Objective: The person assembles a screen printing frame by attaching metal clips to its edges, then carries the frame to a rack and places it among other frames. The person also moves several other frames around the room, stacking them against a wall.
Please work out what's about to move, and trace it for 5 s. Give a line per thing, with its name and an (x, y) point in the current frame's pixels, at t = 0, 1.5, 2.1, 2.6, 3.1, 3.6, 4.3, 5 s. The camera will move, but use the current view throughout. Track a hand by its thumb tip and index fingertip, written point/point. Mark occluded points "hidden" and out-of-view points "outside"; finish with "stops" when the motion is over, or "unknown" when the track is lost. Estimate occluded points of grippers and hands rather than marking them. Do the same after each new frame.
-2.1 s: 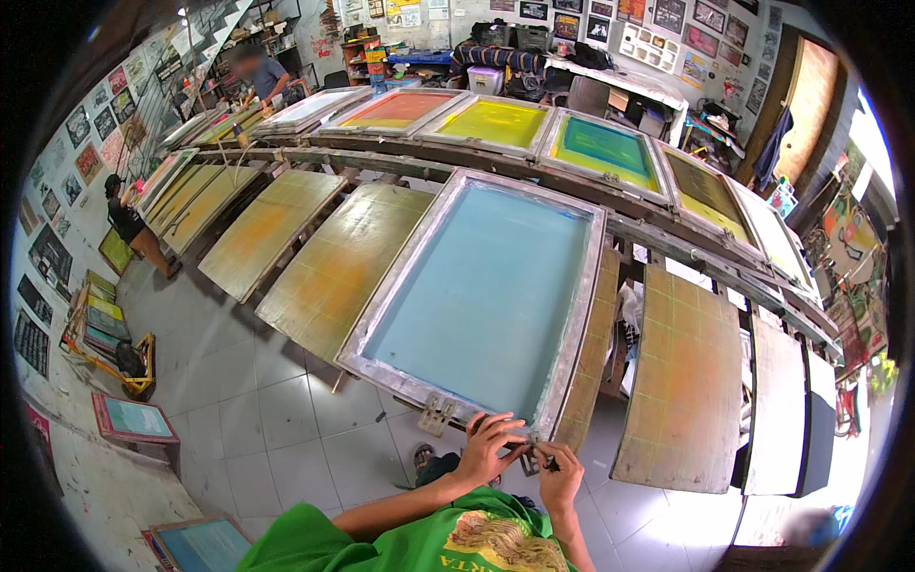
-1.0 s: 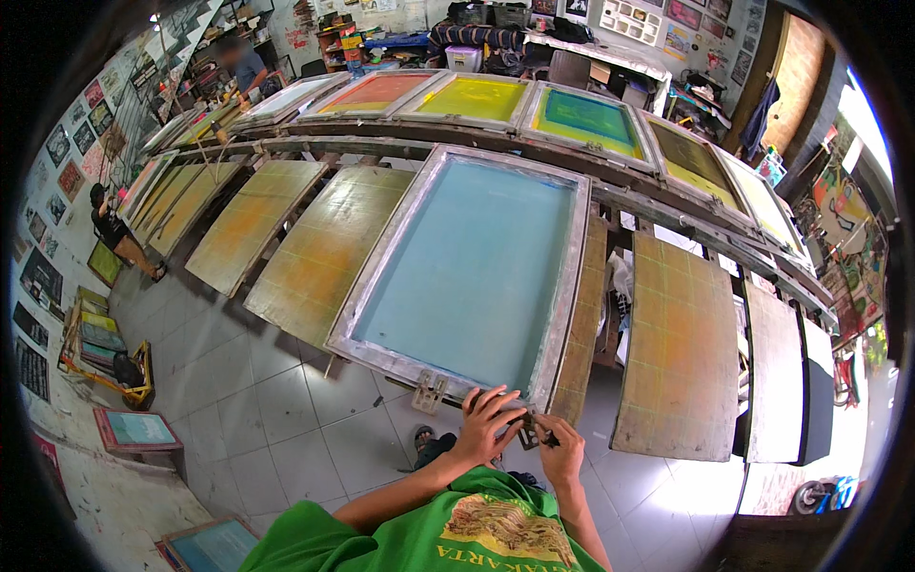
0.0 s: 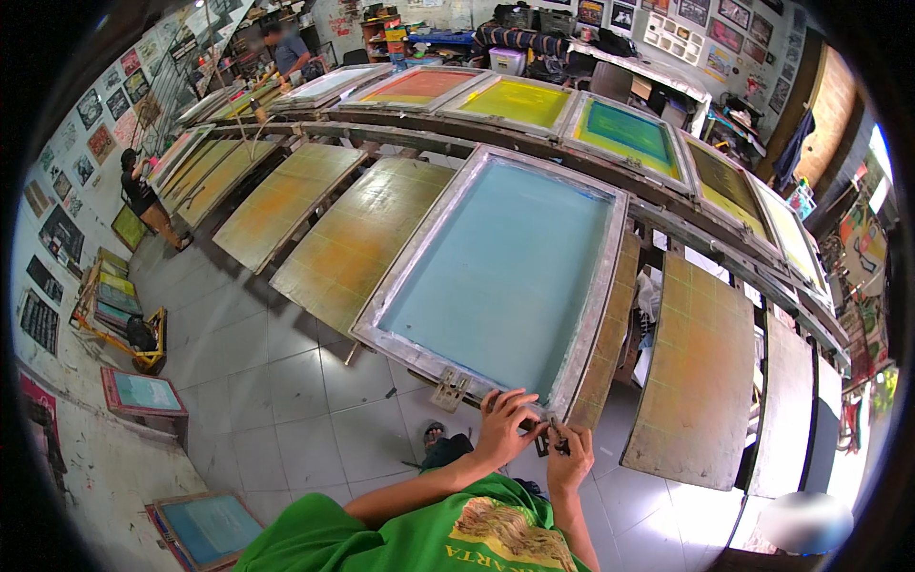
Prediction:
slotted metal clip: (545, 442) (544, 438) (541, 437) (549, 434) (481, 447) (354, 364) (364, 325) (421, 424)
dark open-end wrench: (562, 445) (557, 443) (574, 460) (568, 459) (506, 468) (571, 446) (586, 448) (478, 437)
left hand: (541, 424)/(534, 419) (530, 420)/(539, 410) (536, 417)/(535, 406) (522, 390)/(521, 384) (477, 419)/(492, 436) (352, 343)/(358, 357) (364, 299)/(369, 322) (457, 401)/(444, 426)
right hand: (550, 433)/(560, 428) (562, 449)/(554, 427) (558, 449)/(558, 451) (550, 445)/(548, 445) (493, 466)/(494, 448) (562, 438)/(567, 435) (574, 437)/(572, 445) (459, 420)/(465, 421)

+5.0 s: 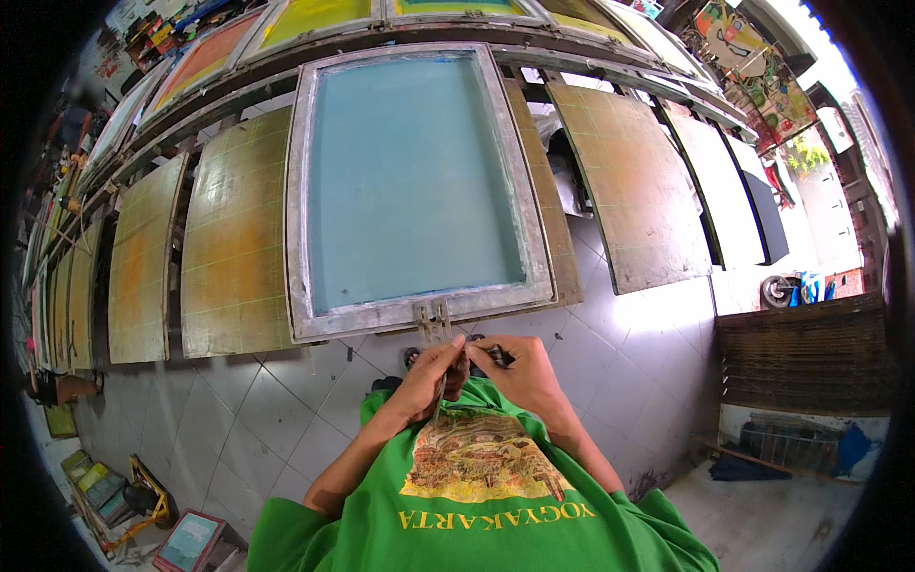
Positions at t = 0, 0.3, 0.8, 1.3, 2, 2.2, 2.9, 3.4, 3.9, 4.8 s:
slotted metal clip: (445, 383) (422, 384) (348, 374) (360, 387) (322, 380) (254, 333) (251, 304) stops
dark open-end wrench: (499, 355) (525, 333) (547, 308) (572, 306) (460, 352) (487, 341) (515, 334) (507, 321) (486, 338) (480, 335)
left hand: (456, 335)/(460, 367) (429, 333)/(429, 362) (333, 319)/(338, 345) (359, 337)/(354, 364) (311, 330)/(318, 352) (237, 294)/(249, 311) (244, 265)/(239, 268) (385, 314)/(380, 308) (387, 291)/(383, 285) (397, 291)/(392, 289)
right hand: (472, 352)/(475, 348) (504, 325)/(511, 322) (539, 304)/(548, 302) (557, 295)/(560, 300) (439, 361)/(436, 332) (478, 347)/(473, 318) (544, 319)/(534, 321) (529, 315)/(518, 320) (504, 334)/(498, 342) (487, 336)/(487, 351)

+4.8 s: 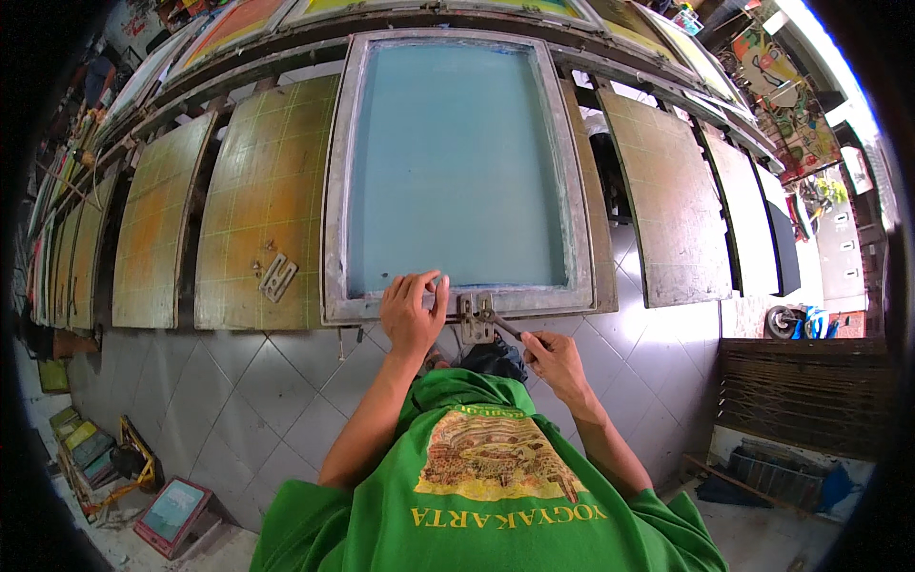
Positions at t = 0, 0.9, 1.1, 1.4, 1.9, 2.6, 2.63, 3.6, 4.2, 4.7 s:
dark open-end wrench: (516, 333) (518, 297) (519, 286) (466, 352) (437, 352) (477, 351) (482, 347) (496, 316) (505, 315) (507, 314)
left hand: (441, 280)/(435, 278) (419, 288)/(421, 277) (410, 280)/(411, 269) (410, 260)/(411, 262) (396, 266)/(403, 266) (415, 275)/(410, 278) (422, 275)/(415, 278) (475, 325)/(464, 308) (470, 321)/(469, 305) (478, 322)/(466, 309)
right hand: (524, 335)/(521, 350) (482, 289)/(490, 280) (515, 307)/(507, 309) (464, 369)/(456, 374) (433, 349)/(418, 359) (477, 367)/(471, 378) (483, 362)/(481, 371) (491, 323)/(506, 320) stops

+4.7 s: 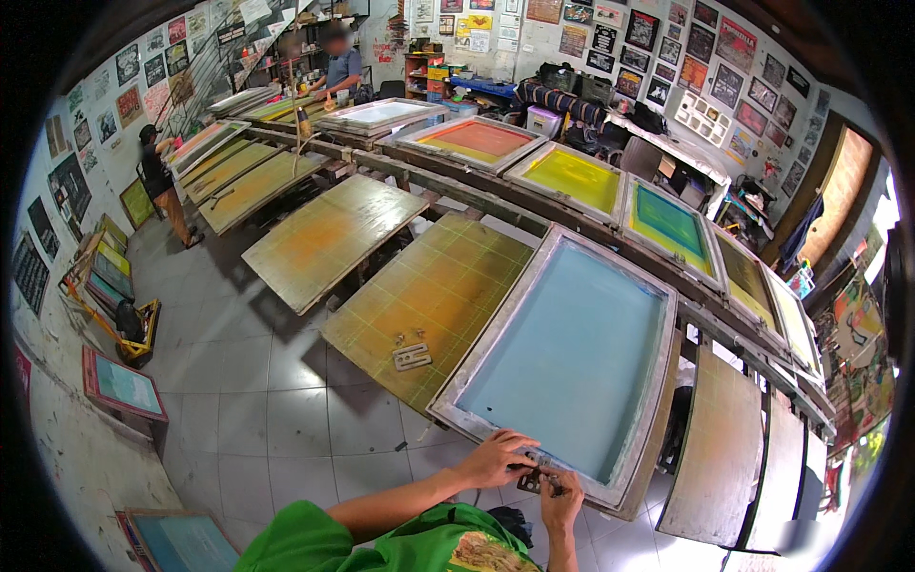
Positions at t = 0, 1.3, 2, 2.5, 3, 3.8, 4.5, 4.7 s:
dark open-end wrench: (552, 483) (549, 482) (543, 484) (545, 481) (546, 482) (536, 476) stops
right hand: (542, 485)/(551, 486) (542, 485)/(550, 487) (537, 485)/(549, 485) (538, 484)/(549, 485) (542, 486)/(550, 486) (531, 480)/(541, 471) (531, 481)/(538, 468) (531, 483)/(538, 477)

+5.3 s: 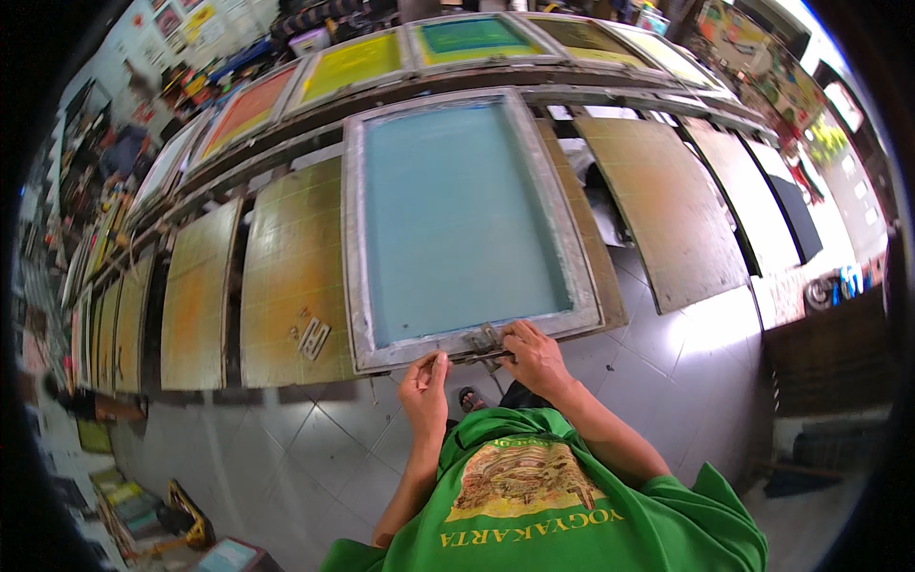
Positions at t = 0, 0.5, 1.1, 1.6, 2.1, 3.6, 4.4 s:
slotted metal clip: (488, 346) (487, 349) (487, 349) (482, 348) (482, 348) (393, 316) (387, 325)
dark open-end wrench: (486, 356) (494, 339) (492, 339) (465, 391) (557, 345) (501, 349) (604, 327)
left hand: (441, 360)/(442, 354) (425, 384)/(431, 375) (439, 382)/(448, 374) (451, 381)/(465, 376) (298, 342)/(308, 344) (390, 307)/(393, 317) (385, 319)/(392, 325)
right hand: (506, 359)/(509, 348) (505, 353)/(510, 338) (506, 349)/(506, 336) (457, 402)/(457, 384) (544, 345)/(536, 356) (500, 354)/(514, 346) (599, 328)/(608, 327)

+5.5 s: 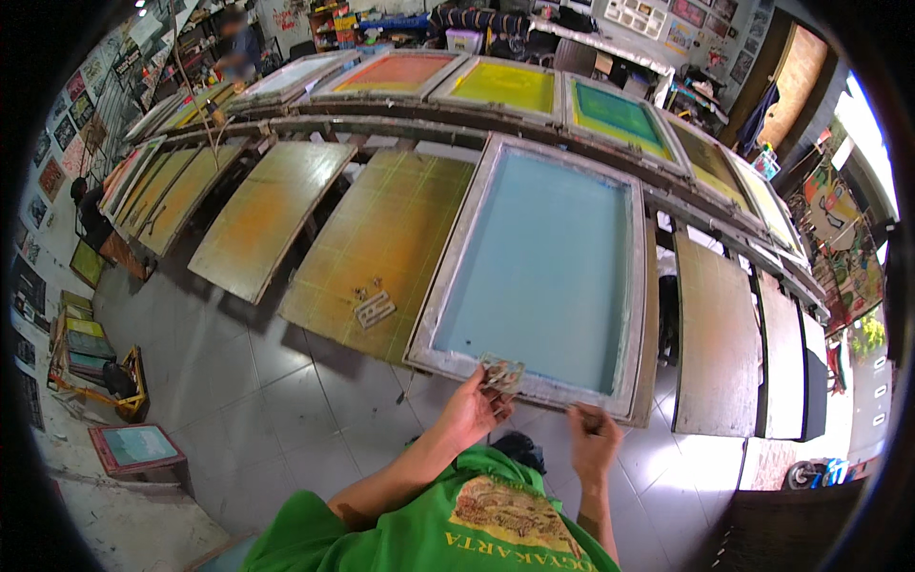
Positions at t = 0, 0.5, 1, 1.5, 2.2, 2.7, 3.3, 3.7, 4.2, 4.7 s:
slotted metal clip: (500, 376) (398, 342) (364, 308) (355, 296) (361, 290) stops
dark open-end wrench: (589, 416) (551, 396) (519, 390) (527, 390) (527, 387) (631, 415) (623, 418) (587, 412) (529, 400) (490, 407)
left hand: (477, 365)/(500, 371) (377, 332)/(391, 341) (359, 293)/(358, 310) (352, 280)/(338, 285) (483, 348)/(478, 333) (500, 354)/(497, 337) (500, 357)/(497, 350) (497, 358)/(496, 350) (504, 395)/(512, 392) (367, 318)/(360, 316)
right hand: (575, 411)/(577, 407) (547, 397)/(558, 395) (522, 400)/(533, 400) (525, 399)/(537, 399) (519, 398)/(539, 392) (620, 414)/(624, 415) (619, 415)/(625, 416) (641, 414)/(643, 424) (513, 401)/(522, 400) (497, 418)/(489, 407)

